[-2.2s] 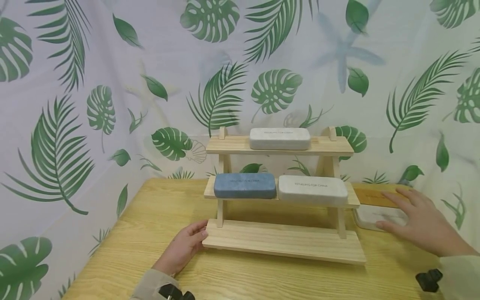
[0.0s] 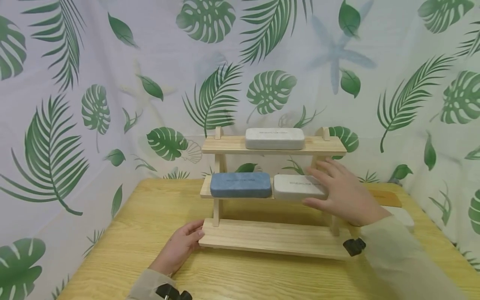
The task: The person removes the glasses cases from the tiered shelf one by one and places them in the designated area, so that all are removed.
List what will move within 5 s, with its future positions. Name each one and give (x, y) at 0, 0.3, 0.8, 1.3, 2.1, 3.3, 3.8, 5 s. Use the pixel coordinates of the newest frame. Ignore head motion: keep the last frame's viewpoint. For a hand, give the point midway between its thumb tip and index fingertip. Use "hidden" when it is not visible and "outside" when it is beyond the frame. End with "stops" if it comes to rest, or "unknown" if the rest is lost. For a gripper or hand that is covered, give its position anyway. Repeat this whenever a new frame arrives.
white glasses case: (306, 188) (306, 188) (306, 188) (307, 188) (309, 195) (334, 206) (353, 206) (393, 217)
right hand: (305, 182) (298, 182) (293, 184) (292, 185) (294, 192) (317, 203) (334, 202) (372, 212)

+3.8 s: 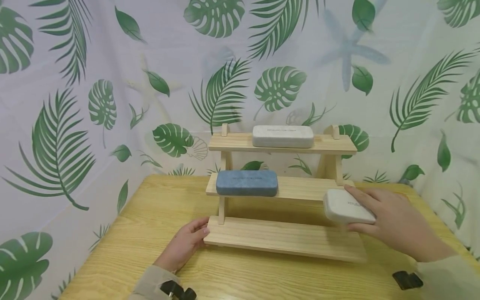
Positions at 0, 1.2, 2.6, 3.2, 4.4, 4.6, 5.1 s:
white glasses case: (363, 208) (404, 219) (391, 227) (387, 222) stops
right hand: (344, 203) (382, 214) (370, 222) (366, 217) (365, 211) (365, 208) (361, 198)

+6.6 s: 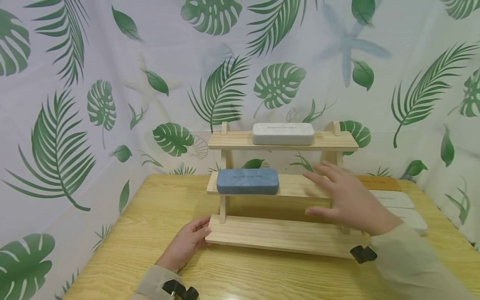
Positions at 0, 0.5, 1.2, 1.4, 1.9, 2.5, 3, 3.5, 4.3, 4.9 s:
blue glasses case: (247, 181) (247, 181) (247, 181) (247, 182) (247, 182) (248, 183) (249, 187) (254, 194) (277, 205) (306, 213)
right hand: (305, 188) (284, 186) (254, 181) (249, 180) (245, 182) (245, 182) (247, 185) (252, 194) (273, 204) (299, 211)

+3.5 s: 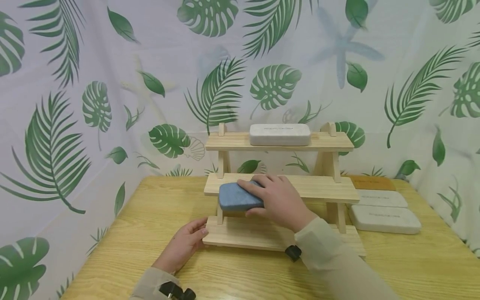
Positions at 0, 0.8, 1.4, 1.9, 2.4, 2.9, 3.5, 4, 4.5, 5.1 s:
blue glasses case: (251, 195) (275, 206) (303, 212) (329, 218) (353, 225) (386, 222) (396, 234) (394, 238) stops
right hand: (249, 194) (270, 205) (296, 211) (319, 216) (340, 220) (371, 216) (380, 230) (378, 234) (377, 232) (368, 214)

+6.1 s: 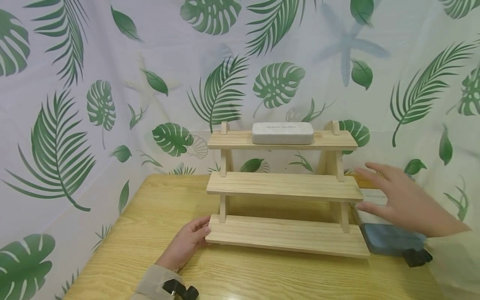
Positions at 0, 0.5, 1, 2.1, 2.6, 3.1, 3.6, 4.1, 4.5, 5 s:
white glasses case: (283, 133) (283, 133) (283, 133) (283, 133) (283, 134) (282, 134) (283, 136) (284, 138) (286, 139) (291, 142)
right hand: (352, 184) (344, 170) (332, 158) (291, 138) (283, 133) (278, 135) (277, 137) (278, 139) (280, 140) (285, 143)

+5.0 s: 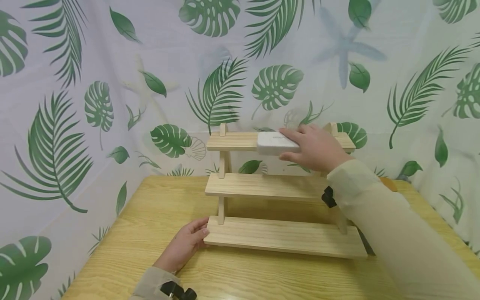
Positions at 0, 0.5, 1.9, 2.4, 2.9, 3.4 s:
white glasses case: (289, 143) (302, 149) (364, 196) (385, 221) (408, 246) (416, 263)
right hand: (283, 144) (295, 151) (353, 192) (373, 214) (393, 236) (400, 249)

